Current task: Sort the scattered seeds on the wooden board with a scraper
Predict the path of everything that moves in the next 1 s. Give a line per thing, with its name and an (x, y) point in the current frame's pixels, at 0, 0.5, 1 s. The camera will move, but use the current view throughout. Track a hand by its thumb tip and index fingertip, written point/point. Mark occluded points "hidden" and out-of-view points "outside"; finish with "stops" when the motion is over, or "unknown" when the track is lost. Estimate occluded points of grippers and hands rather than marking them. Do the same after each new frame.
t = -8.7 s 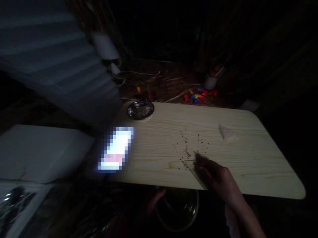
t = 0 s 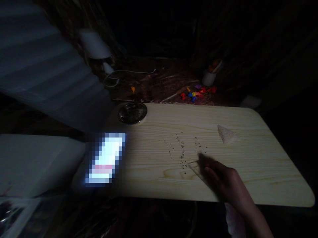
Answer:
clear plastic scraper: (197, 169) (197, 169) (191, 175)
right hand: (209, 169)/(204, 165) (208, 170)/(204, 167) (203, 176)/(198, 174)

